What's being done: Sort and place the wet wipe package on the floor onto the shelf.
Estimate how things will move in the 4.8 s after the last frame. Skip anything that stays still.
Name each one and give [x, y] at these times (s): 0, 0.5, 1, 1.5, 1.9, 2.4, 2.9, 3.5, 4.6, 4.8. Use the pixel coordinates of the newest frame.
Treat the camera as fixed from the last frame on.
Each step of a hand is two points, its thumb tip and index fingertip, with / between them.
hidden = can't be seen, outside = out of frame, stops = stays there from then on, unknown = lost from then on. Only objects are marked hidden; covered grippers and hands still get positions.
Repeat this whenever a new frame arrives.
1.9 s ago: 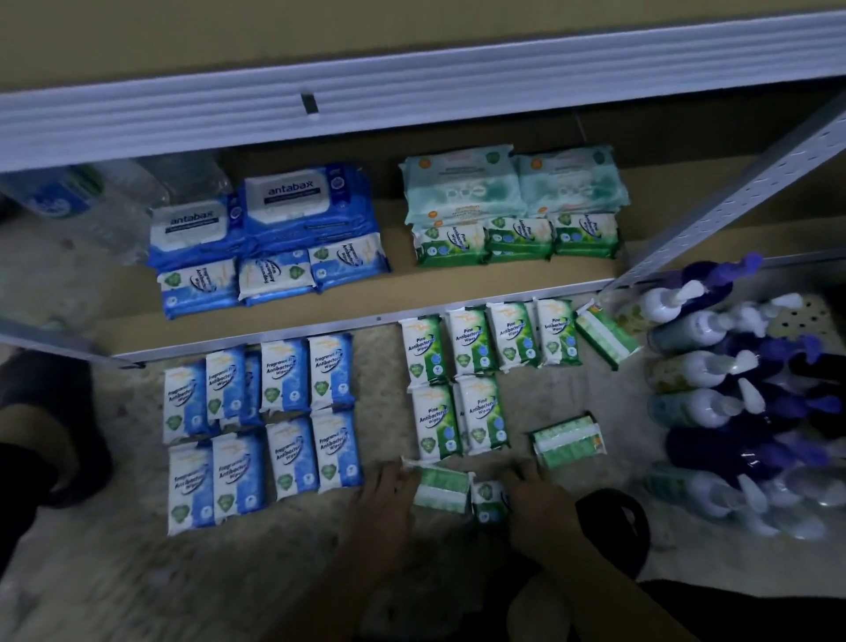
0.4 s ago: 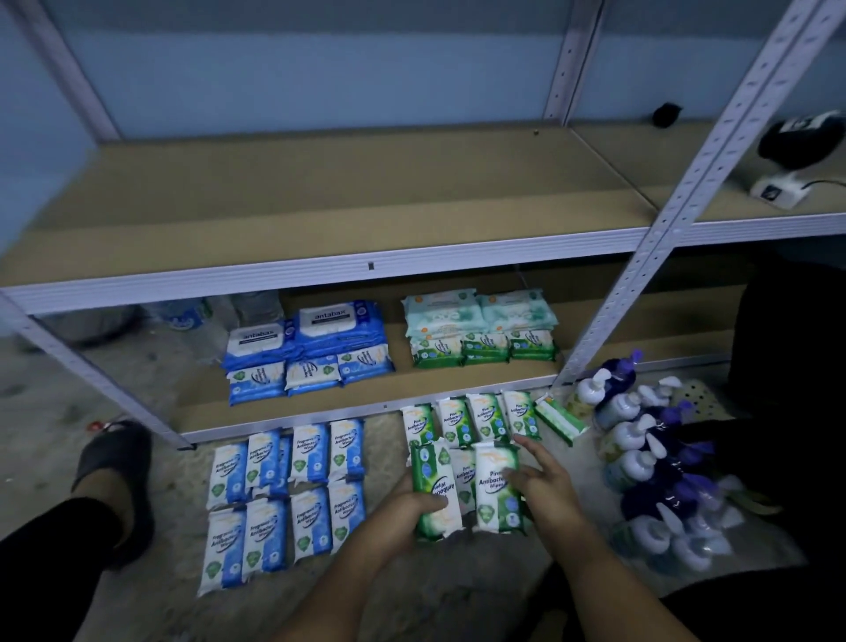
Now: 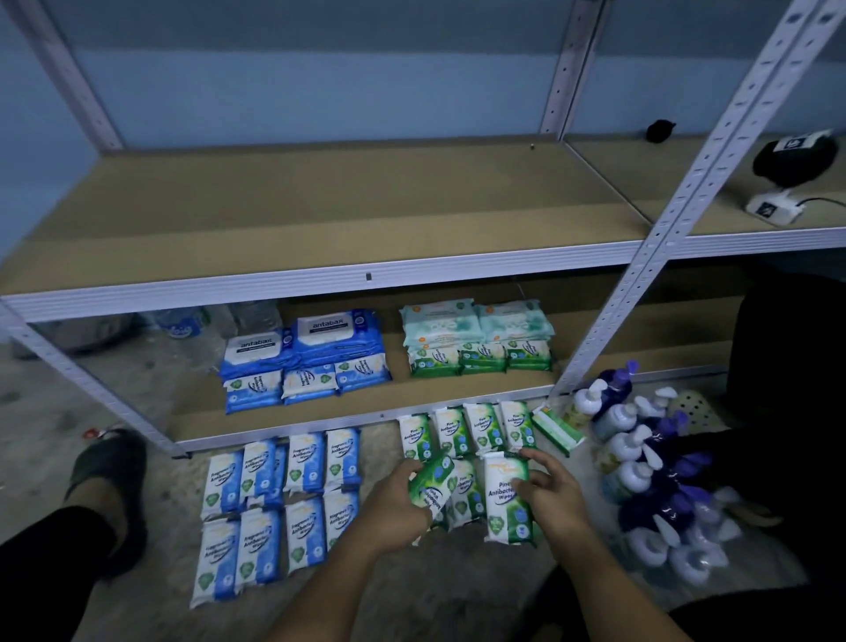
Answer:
small green wet wipe pack: [432, 487] [455, 513] [493, 482] [507, 496] [505, 507] [481, 489] stops
small green wet wipe pack: [508, 498] [541, 498] [550, 460] [539, 482] [528, 483] stops
small green wet wipe pack: [536, 519] [536, 519] [536, 519] [536, 519] [536, 519] [536, 519] [549, 528] [543, 524] [424, 481] [421, 481]
small green wet wipe pack: [558, 429] [558, 429] [558, 429] [558, 429] [558, 429] [553, 426] [553, 433] [559, 445] [504, 461] [506, 465]
left hand: [430, 509]/[433, 469] [453, 480]/[461, 460] [495, 466]/[496, 437] [502, 480]/[504, 449] [506, 508]/[491, 472] [530, 523]/[513, 498] [523, 541]/[515, 518] [531, 544]/[520, 513] [412, 474]/[449, 473] [418, 442]/[445, 471]
right hand: [512, 488]/[517, 458] [549, 488]/[552, 474] [560, 465]/[573, 455] [551, 478]/[550, 462] [541, 477]/[534, 457] [551, 450]/[563, 433] [547, 455]/[567, 443] [551, 454]/[573, 459] [501, 480]/[488, 451] [500, 462]/[494, 450]

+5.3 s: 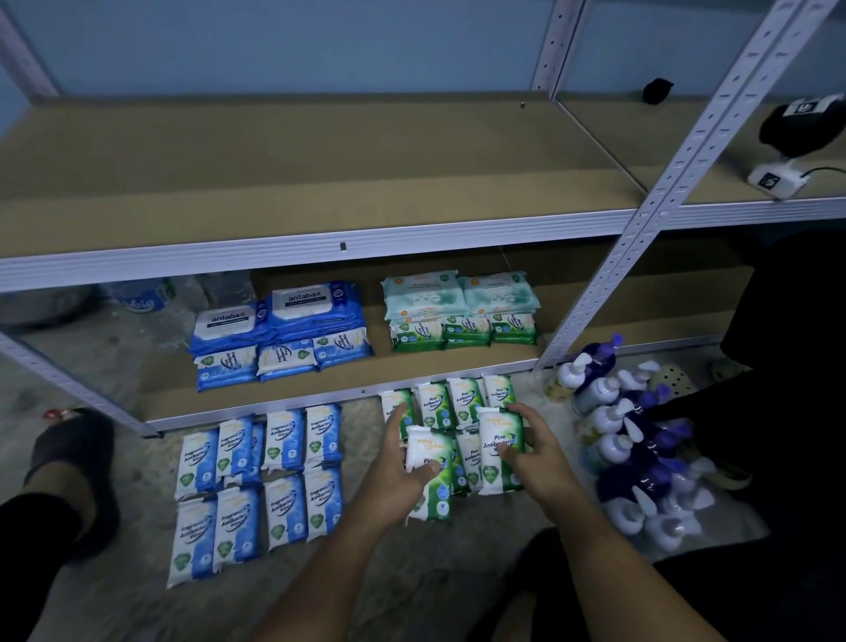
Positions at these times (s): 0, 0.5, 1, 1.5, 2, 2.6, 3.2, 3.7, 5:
small green wet wipe pack: [430, 473] [445, 470] [481, 454] [484, 460] [482, 454] stops
small green wet wipe pack: [501, 450] [521, 457] [529, 454] [515, 455] [514, 449] [508, 445] stops
left hand: [438, 461]/[413, 409] [444, 467]/[443, 430] [476, 445]/[478, 418] [483, 441]/[471, 422] [477, 433]/[463, 418] [359, 413]/[362, 397] [282, 360]/[276, 340] [279, 304]/[277, 317] [302, 300]/[283, 309]
right hand: [500, 449]/[506, 410] [517, 455]/[528, 421] [533, 450]/[533, 423] [525, 448]/[516, 426] [521, 444]/[526, 429] [426, 400]/[417, 381] [355, 337]/[345, 334] [337, 306]/[357, 286] [333, 302]/[346, 281]

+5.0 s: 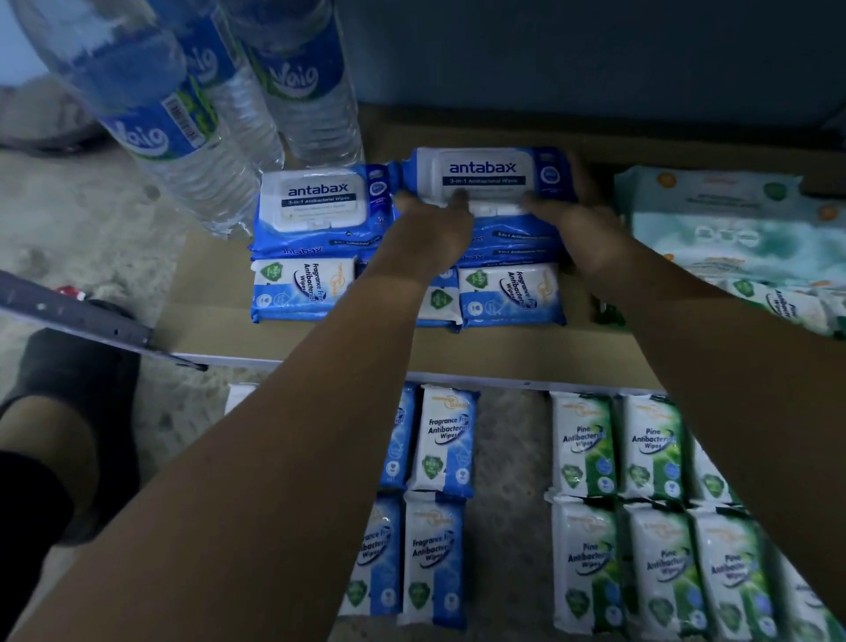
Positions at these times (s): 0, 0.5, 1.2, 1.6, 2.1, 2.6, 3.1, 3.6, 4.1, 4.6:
stack of three blue Antabax wipe packs: [485, 199] [486, 190] [511, 314] hidden hidden hidden hidden outside outside outside
left hand: [459, 187]/[413, 197] [451, 194]/[399, 152] [446, 317]/[374, 186] unknown
right hand: [520, 203]/[549, 160] [522, 197]/[563, 151] [567, 384]/[709, 262] unknown

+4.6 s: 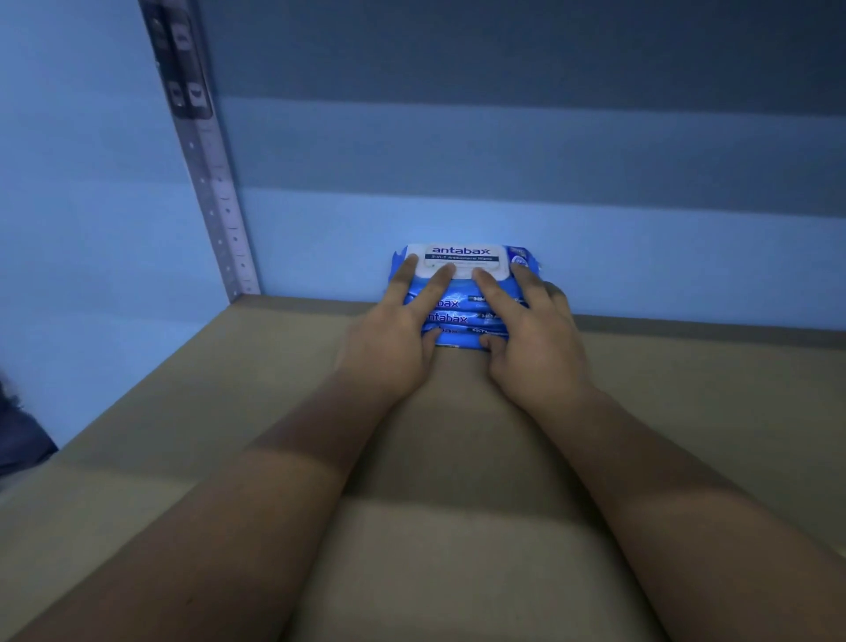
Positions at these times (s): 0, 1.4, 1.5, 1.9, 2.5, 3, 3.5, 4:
stack of two blue Antabax wipe packs: outside outside outside outside [350, 602] [359, 608] outside hidden
left hand: [436, 326]/[444, 262] outside outside outside/[294, 638] [318, 598]/[305, 580] [331, 618]/[320, 579] outside unknown
right hand: [489, 332]/[483, 268] outside outside outside/[426, 628] [386, 599]/[410, 549] [386, 604]/[419, 542] outside unknown

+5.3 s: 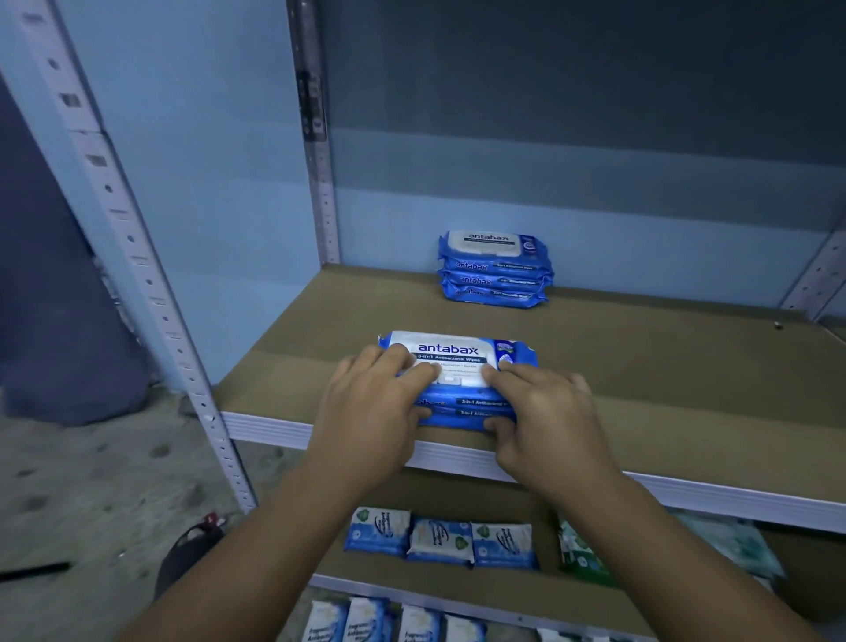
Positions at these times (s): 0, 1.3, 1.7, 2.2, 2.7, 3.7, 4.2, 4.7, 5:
stack of two blue Antabax wipe packs: [456, 375] [398, 265] stops
left hand: [419, 416]/[428, 374] [375, 279]/[378, 264] [382, 285]/[383, 251] [392, 335]/[386, 302] [402, 594]/[410, 577] outside outside outside outside
right hand: [497, 439]/[491, 382] [424, 283]/[418, 252] [423, 290]/[414, 251] [465, 339]/[455, 319] [543, 587]/[524, 548] outside outside outside outside

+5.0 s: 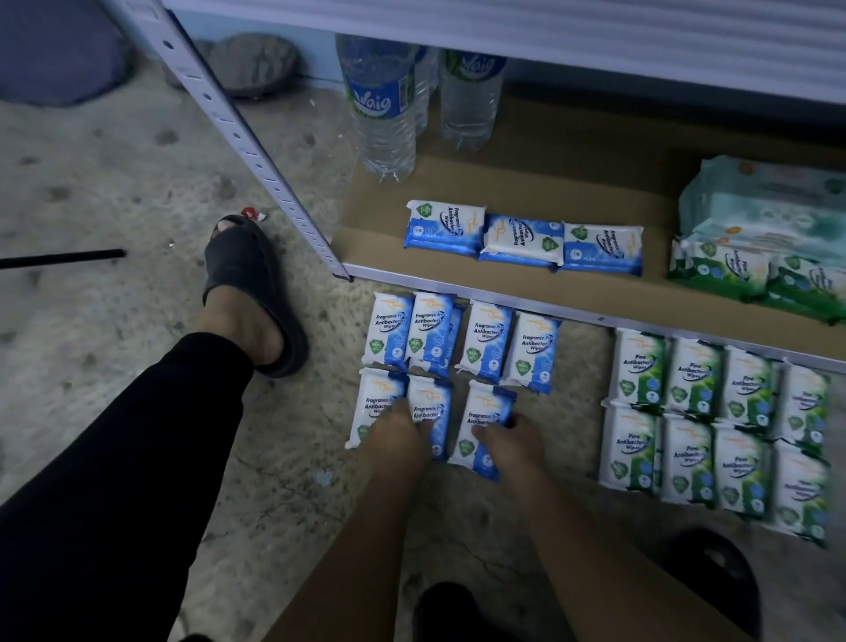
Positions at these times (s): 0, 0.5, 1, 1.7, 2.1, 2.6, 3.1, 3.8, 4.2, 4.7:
pair of small blue-white wipe packs: [428, 414] [441, 418] [465, 432] hidden hidden outside hidden outside outside outside
small blue-white wipe pack: [482, 428] [503, 429] [545, 449] hidden hidden hidden hidden hidden hidden hidden
left hand: [425, 415]/[404, 401] [442, 424]/[415, 388] [477, 433]/[451, 411] [785, 374]/[620, 39] unknown
right hand: [472, 428]/[485, 423] [493, 429]/[506, 421] [530, 443]/[556, 406] unknown

